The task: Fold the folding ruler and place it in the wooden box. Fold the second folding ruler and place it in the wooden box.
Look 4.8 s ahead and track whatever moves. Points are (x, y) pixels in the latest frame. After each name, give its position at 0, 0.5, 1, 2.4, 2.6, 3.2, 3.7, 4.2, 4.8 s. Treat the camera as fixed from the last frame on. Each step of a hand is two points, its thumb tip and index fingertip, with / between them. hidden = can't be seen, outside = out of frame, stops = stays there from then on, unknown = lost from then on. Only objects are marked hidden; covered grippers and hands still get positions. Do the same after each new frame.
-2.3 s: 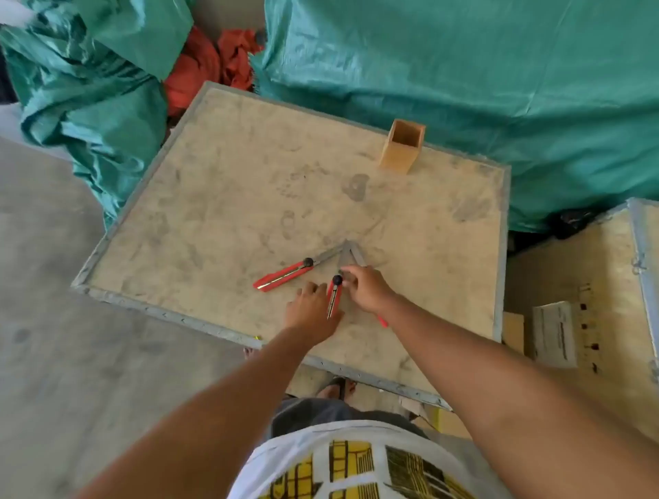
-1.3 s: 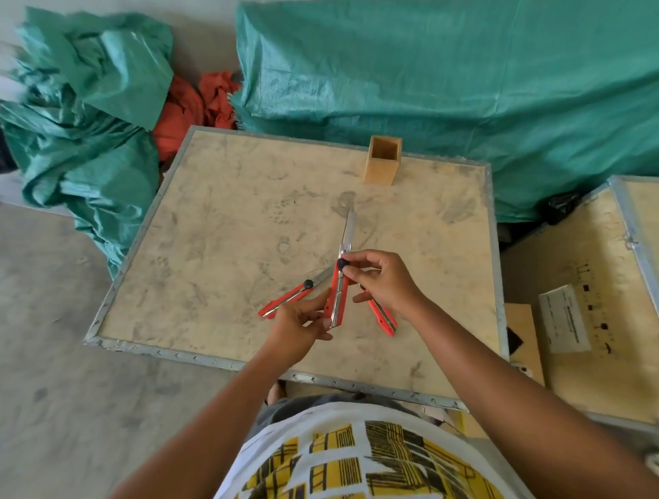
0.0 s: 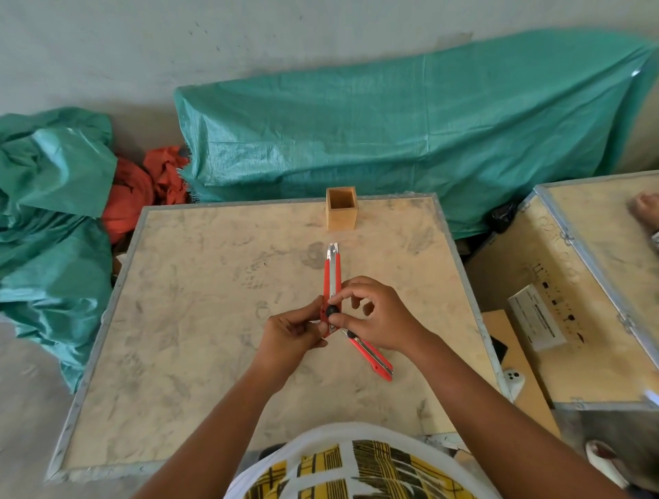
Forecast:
red utility knife: (333, 284) (346, 259) (349, 180) (350, 192) stops
red utility knife: (280, 366) (280, 366) (280, 366) (280, 366) (285, 360) (284, 360) (286, 353) (314, 315) (315, 290)
left hand: (326, 327)/(329, 300) (337, 291)/(341, 265) (339, 201)/(334, 183) (270, 335)/(269, 324) (274, 363)/(277, 358) (270, 380)/(279, 361) (273, 375)/(280, 341) (308, 358)/(306, 315) (316, 343)/(308, 291)
right hand: (329, 319)/(331, 305) (350, 259)/(343, 246) (353, 181)/(348, 167) (306, 339)/(302, 330) (301, 357)/(298, 346) (294, 346)/(295, 339) (292, 338)/(288, 325) (317, 341)/(310, 325) (316, 327)/(313, 309)

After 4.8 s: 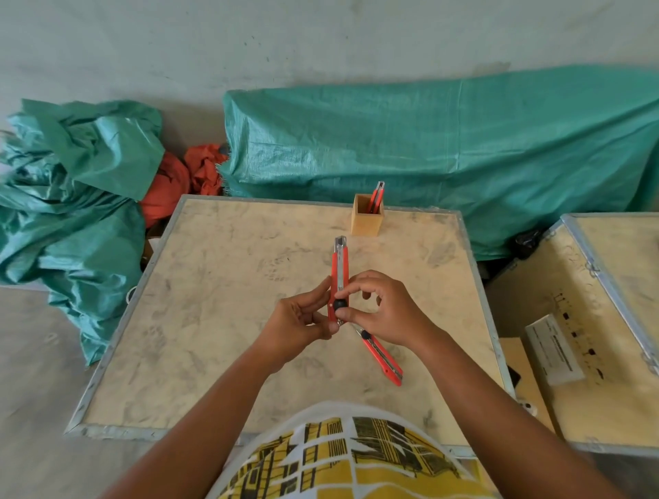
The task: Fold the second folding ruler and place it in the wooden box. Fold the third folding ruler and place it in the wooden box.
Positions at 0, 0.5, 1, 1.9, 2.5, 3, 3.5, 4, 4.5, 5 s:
red utility knife: (340, 280) (352, 276) (372, 230) (366, 189) (363, 201) stops
red utility knife: (381, 357) (381, 357) (381, 357) (381, 357) (381, 357) (381, 357) (381, 358) (375, 342) (333, 304) (323, 294)
left hand: (336, 329)/(333, 280) (343, 322)/(346, 276) (362, 269)/(370, 225) (358, 215)/(363, 207) (360, 230)/(352, 219) (373, 355)/(352, 344) (379, 365)/(382, 359) (371, 359)/(369, 332) (323, 325)/(326, 303) (312, 314)/(313, 293)
right hand: (338, 313)/(337, 296) (343, 306)/(349, 293) (376, 238)/(371, 224) (375, 198)/(369, 190) (386, 236)/(380, 230) (378, 326)/(366, 320) (377, 341)/(369, 333) (376, 320)/(370, 311) (341, 327)/(334, 317) (327, 323)/(318, 313)

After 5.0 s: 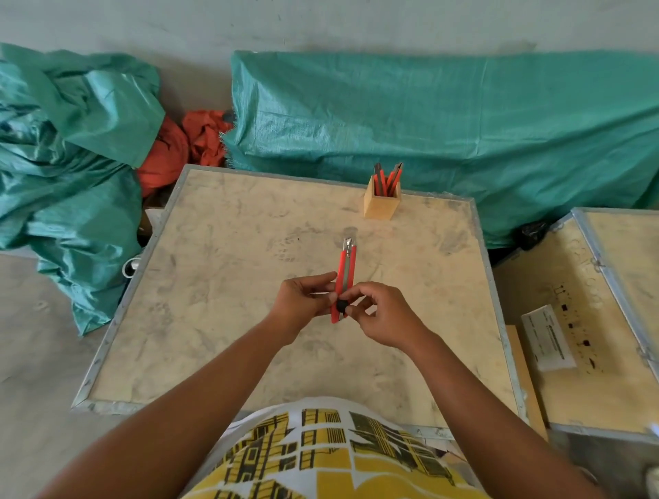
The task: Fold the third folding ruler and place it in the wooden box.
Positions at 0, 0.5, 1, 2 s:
red utility knife: (344, 280) (359, 285) (358, 285) (395, 201)
left hand: (333, 300)/(334, 278) (351, 306)/(351, 289) (351, 305)/(350, 288) (386, 215)/(393, 199)
right hand: (348, 310)/(340, 299) (360, 316)/(361, 307) (360, 317)/(359, 298) (400, 202)/(396, 184)

